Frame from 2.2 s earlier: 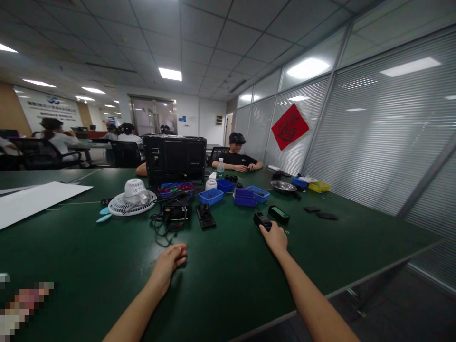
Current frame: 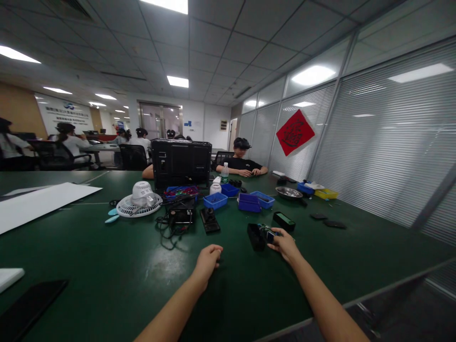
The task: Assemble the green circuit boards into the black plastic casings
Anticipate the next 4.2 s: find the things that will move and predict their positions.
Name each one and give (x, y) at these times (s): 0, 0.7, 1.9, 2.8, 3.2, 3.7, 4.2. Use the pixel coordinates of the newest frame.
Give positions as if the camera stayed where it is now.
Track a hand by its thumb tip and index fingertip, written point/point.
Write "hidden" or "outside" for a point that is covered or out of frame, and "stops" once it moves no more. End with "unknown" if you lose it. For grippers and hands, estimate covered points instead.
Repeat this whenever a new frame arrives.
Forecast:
black plastic casing: (256, 237) (256, 237) (252, 234) (216, 252) (187, 259) (179, 260) (179, 260)
green circuit board: (269, 235) (263, 224) (253, 231) (218, 248) (188, 254) (179, 254) (179, 254)
left hand: (220, 252)/(223, 250) (249, 259)/(248, 247) (244, 256)/(248, 250) (213, 252)/(214, 244) (187, 250)/(186, 240) (206, 268)/(224, 288) (160, 245)/(162, 242)
right hand: (273, 235)/(272, 228) (265, 225)/(271, 226) (252, 233)/(257, 235) (216, 266)/(219, 245) (185, 278)/(190, 251) (195, 257)/(188, 272) (187, 261)/(190, 257)

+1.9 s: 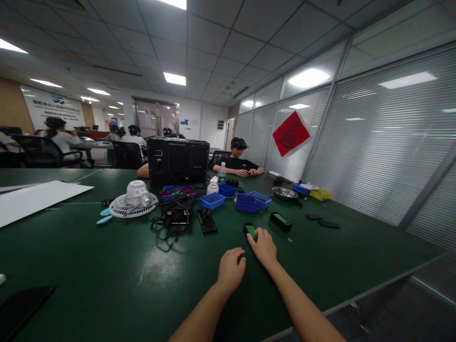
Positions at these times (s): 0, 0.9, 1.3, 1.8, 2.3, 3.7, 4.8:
black plastic casing: (250, 235) (214, 254) (184, 262) (176, 264) (176, 264) (245, 241) (259, 234)
green circuit board: (252, 232) (216, 250) (185, 257) (176, 257) (176, 257) (247, 238) hidden
left hand: (243, 258)/(246, 251) (211, 254)/(212, 245) (184, 252)/(183, 242) (205, 273)/(224, 294) (156, 248)/(158, 245) (152, 255)/(152, 251) (154, 254)/(154, 250)
right hand: (251, 234)/(255, 236) (214, 269)/(217, 246) (181, 282)/(187, 253) (194, 260)/(185, 277) (185, 264)/(188, 260) (244, 249)/(252, 233) (267, 234)/(266, 234)

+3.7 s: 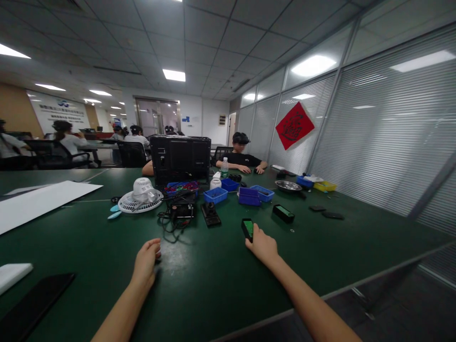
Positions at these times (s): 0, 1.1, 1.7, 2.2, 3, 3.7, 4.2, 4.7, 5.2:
black plastic casing: (248, 232) (262, 225) (268, 223) (261, 221) (248, 232) stops
green circuit board: (249, 229) hidden hidden hidden (267, 224) (259, 227) (266, 226) (266, 226) (247, 222)
right hand: (247, 239)/(254, 224) (269, 224)/(268, 225) (268, 226)/(276, 225) (268, 229)/(266, 216) (268, 225)/(267, 223) (263, 234)/(264, 225) (265, 230)/(271, 224) (268, 218)/(267, 222) (247, 225)/(249, 218)

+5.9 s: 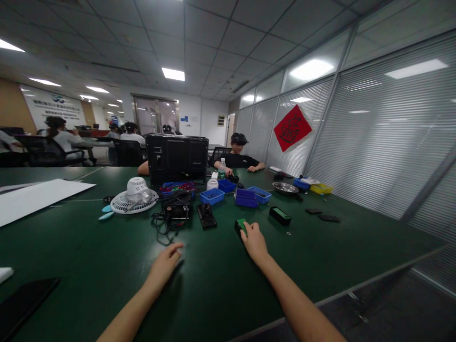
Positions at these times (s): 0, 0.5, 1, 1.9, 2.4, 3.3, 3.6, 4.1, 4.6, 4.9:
black plastic casing: (242, 233) (234, 233) (204, 244) (184, 251) (169, 255) (187, 248) (188, 250) (225, 237) (255, 227) (254, 227)
green circuit board: (243, 227) (236, 229) (204, 242) (181, 247) (164, 250) (182, 246) (185, 250) (225, 237) hidden hidden
left hand: (180, 252)/(183, 245) (231, 243)/(230, 233) (202, 244)/(200, 239) unknown
right hand: (243, 230)/(244, 223) (235, 239)/(236, 227) (203, 261)/(208, 238) (177, 266)/(175, 240) (186, 252)/(187, 236) (182, 254)/(190, 234) (181, 260)/(184, 241) (225, 243)/(225, 229) (260, 225)/(263, 227) (255, 229)/(258, 222)

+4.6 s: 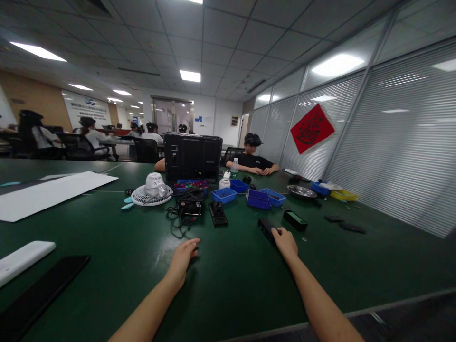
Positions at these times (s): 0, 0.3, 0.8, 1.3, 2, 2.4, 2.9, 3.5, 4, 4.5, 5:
black plastic casing: (268, 229) (266, 229) (277, 228) (271, 228) (261, 229) (261, 235) stops
green circuit board: hidden hidden hidden (280, 229) (280, 229) (278, 229) (274, 231) (277, 224) (262, 224) (260, 229) (260, 230)
right hand: (274, 227)/(276, 230) (268, 231)/(272, 225) (289, 226)/(289, 229) unknown

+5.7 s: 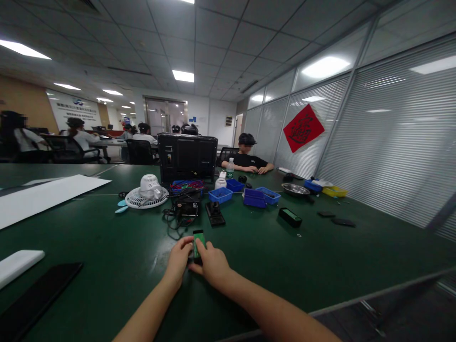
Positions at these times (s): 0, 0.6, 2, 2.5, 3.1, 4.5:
black plastic casing: (199, 247) (179, 251) (264, 229) (266, 226) (277, 224) (255, 230)
green circuit board: (199, 243) (179, 247) hidden hidden hidden (277, 228)
left hand: (193, 245)/(194, 239) (174, 241)/(171, 230) (198, 243)/(200, 241) stops
right hand: (192, 268)/(197, 240) (185, 247)/(192, 233) (267, 224)/(268, 224) (268, 226)/(271, 222) (276, 225)/(285, 230) (286, 224)/(289, 229)

